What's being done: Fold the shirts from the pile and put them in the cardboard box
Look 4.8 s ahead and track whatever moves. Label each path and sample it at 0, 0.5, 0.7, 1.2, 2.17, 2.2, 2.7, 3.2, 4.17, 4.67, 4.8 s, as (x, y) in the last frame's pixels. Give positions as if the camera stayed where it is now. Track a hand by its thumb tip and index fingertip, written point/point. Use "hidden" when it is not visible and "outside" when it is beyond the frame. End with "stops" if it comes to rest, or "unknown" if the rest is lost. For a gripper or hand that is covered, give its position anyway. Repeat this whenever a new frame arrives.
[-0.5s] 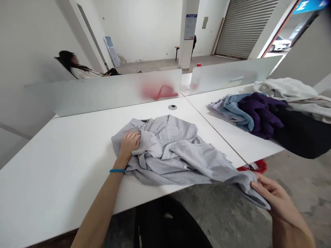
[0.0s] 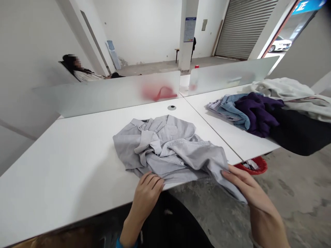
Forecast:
light gray button-up shirt: (168, 152) (168, 170) (165, 166) (156, 167) (158, 165) (158, 165) (159, 165) (161, 167) (163, 166) (158, 167) (156, 167)
left hand: (162, 182)/(166, 181) (133, 180)/(131, 175) (151, 158)/(150, 150) (107, 178)/(107, 177) (160, 179)/(163, 177) (155, 177)/(157, 174) (145, 177)/(147, 175) (153, 178)/(155, 168) (140, 154)/(145, 151) unknown
right hand: (225, 172)/(222, 168) (227, 194)/(230, 199) (211, 190)/(207, 193) (217, 165)/(217, 158) (176, 175)/(169, 169) (176, 176)/(170, 172) (181, 179)/(175, 179) (184, 179)/(184, 176) (265, 148)/(277, 140) (154, 138)/(149, 136) (144, 138)/(141, 132)

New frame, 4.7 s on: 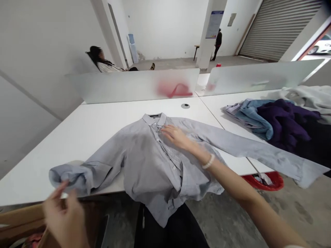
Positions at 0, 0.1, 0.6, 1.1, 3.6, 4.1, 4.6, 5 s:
light gray button-up shirt: (165, 162) (164, 162) (164, 156) (162, 150) (166, 154) (166, 154) (159, 146) (161, 151)
right hand: (166, 134)/(161, 131) (155, 132)/(152, 126) (158, 118)/(157, 115) (162, 111)/(160, 108) (166, 106)/(163, 107) (161, 110)/(161, 104) unknown

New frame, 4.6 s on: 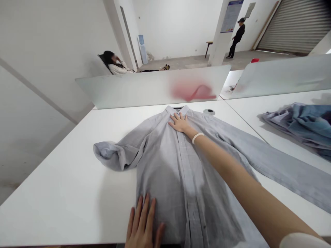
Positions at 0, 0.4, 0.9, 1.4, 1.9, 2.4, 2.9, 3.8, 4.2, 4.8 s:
light gray button-up shirt: (185, 169) (180, 167) (181, 174) (183, 178) (187, 174) (190, 182) (196, 183) (201, 188) (202, 194) (200, 188)
left hand: (159, 217)/(157, 196) (107, 217)/(112, 197) (152, 221)/(150, 200) (151, 237)/(151, 215) outside/(161, 234) outside outside outside outside (194, 180)/(200, 172)

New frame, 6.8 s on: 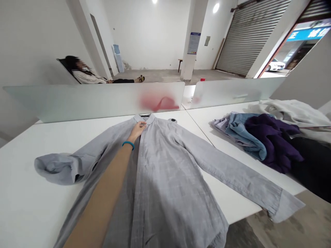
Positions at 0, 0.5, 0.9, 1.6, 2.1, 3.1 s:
light gray button-up shirt: (147, 179) (146, 180) (147, 184) (144, 187) (144, 185) (145, 182)
left hand: (145, 126)/(146, 124) (143, 128)/(141, 123) (147, 181)/(150, 166) (80, 175)/(82, 164) outside (15, 200)/(16, 194)

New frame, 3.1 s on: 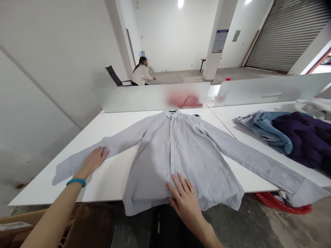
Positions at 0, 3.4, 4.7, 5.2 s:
left hand: (105, 151)/(103, 149) (111, 176)/(112, 170) (145, 158)/(145, 150) (188, 215)/(185, 205)

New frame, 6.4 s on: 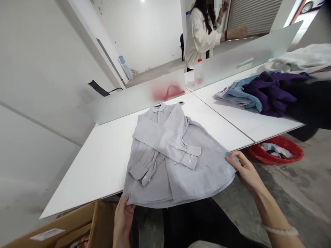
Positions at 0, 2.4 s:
light gray button-up shirt: (171, 153) (170, 145)
left hand: (131, 195)/(131, 191) (146, 165)/(142, 155)

